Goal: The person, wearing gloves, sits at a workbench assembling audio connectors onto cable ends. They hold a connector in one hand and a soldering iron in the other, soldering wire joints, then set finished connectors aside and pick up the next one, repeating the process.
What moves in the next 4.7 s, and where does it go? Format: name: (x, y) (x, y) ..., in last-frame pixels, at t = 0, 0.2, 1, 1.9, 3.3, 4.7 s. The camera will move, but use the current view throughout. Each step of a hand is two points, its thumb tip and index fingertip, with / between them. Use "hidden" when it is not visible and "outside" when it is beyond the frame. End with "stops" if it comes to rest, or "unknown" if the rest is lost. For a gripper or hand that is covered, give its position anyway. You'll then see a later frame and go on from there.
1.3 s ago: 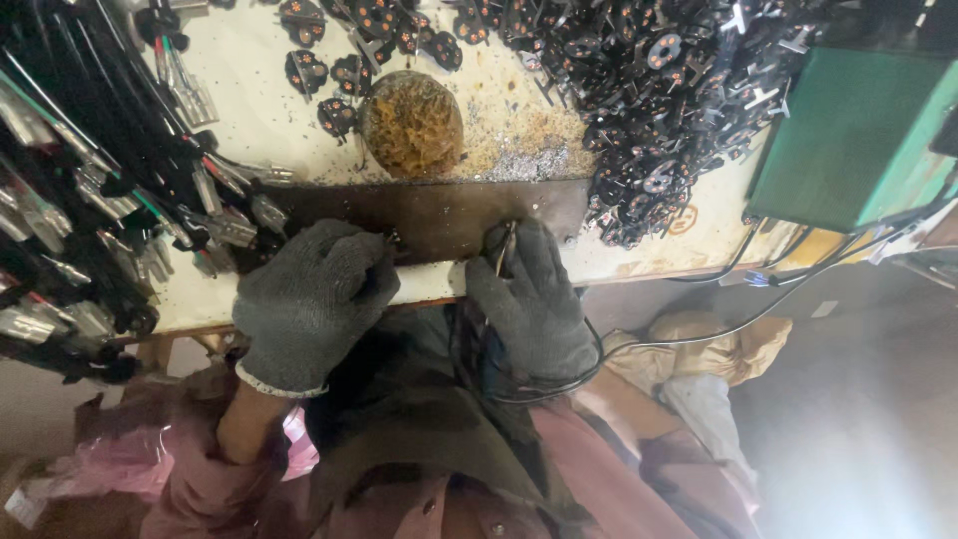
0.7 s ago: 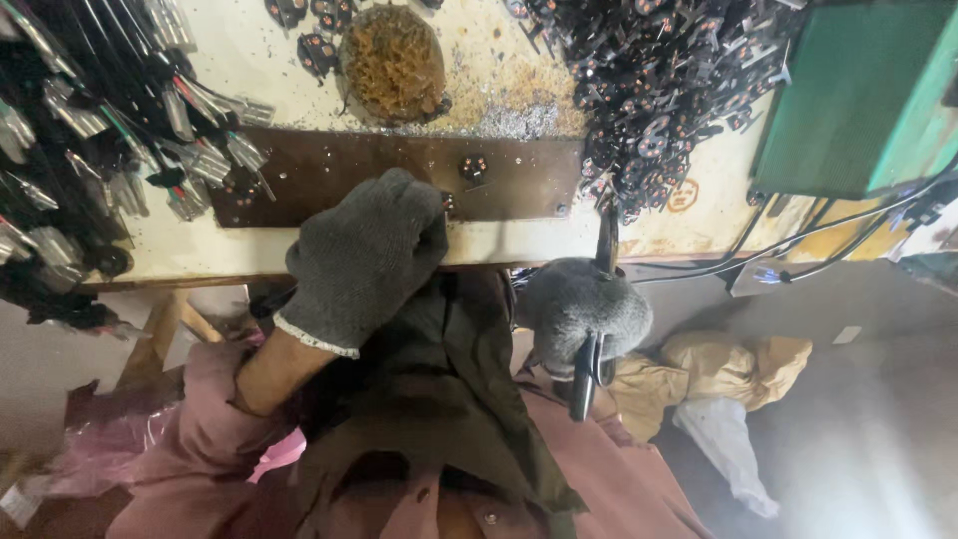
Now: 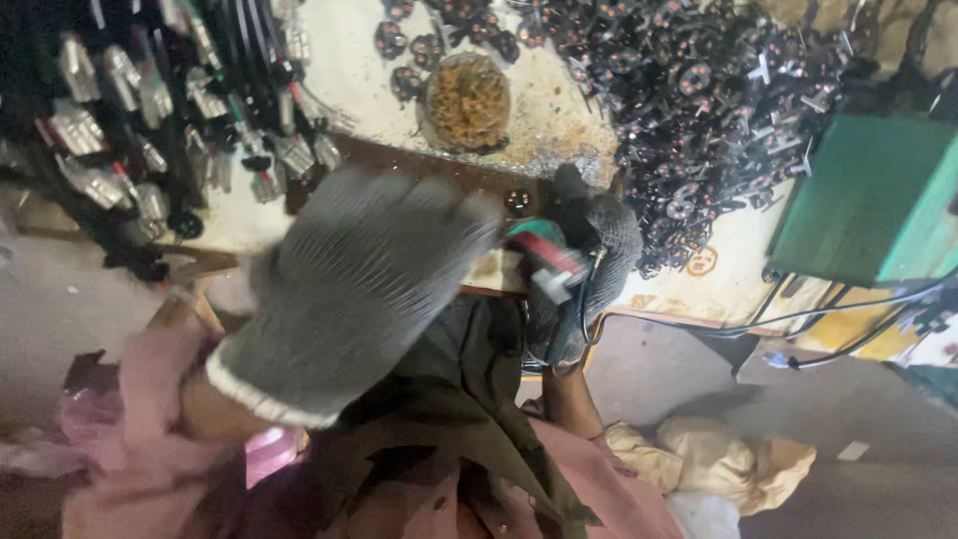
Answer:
soldering iron: (578, 287) (576, 285) (565, 275) (596, 343) (511, 324) (550, 282)
black cable with red and green wires: hidden hidden hidden (456, 276) (428, 250) (436, 174)
left hand: (405, 294)/(412, 252) (564, 295)/(582, 234) (268, 78)/(252, 33) (438, 290)/(433, 288) (422, 267)/(432, 260) (443, 172)/(424, 158)
right hand: (546, 241)/(605, 208) (535, 260)/(562, 229) (531, 218)/(533, 189) (536, 261)/(530, 293) (457, 307)/(466, 274) (508, 240)/(543, 216)

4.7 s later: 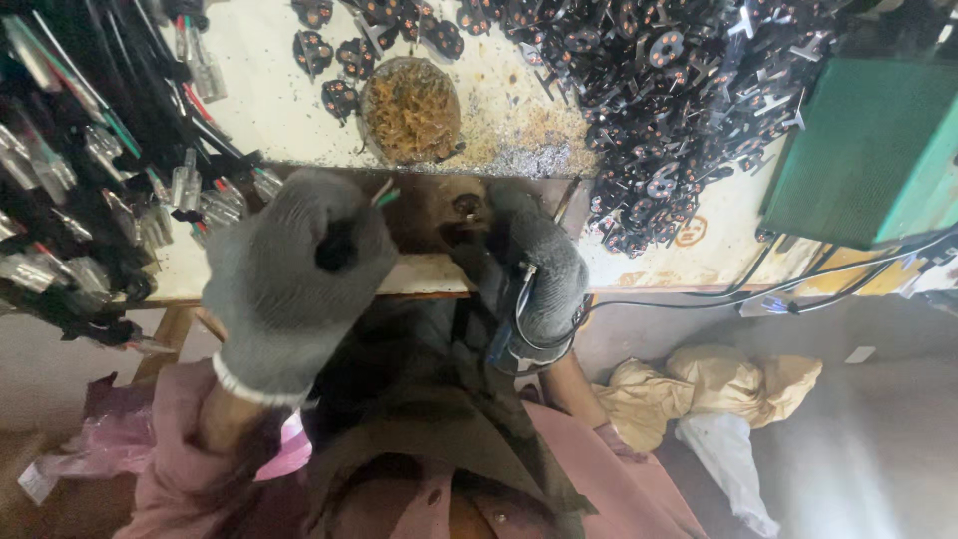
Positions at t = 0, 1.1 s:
soldering iron: (528, 280) (506, 317)
round black connector: (467, 207) (427, 215)
black cable with red and green wires: (383, 196) (412, 220)
left hand: (391, 192)/(367, 182) (414, 241)/(406, 232)
right hand: (479, 240)/(513, 210) (473, 293)/(476, 277)

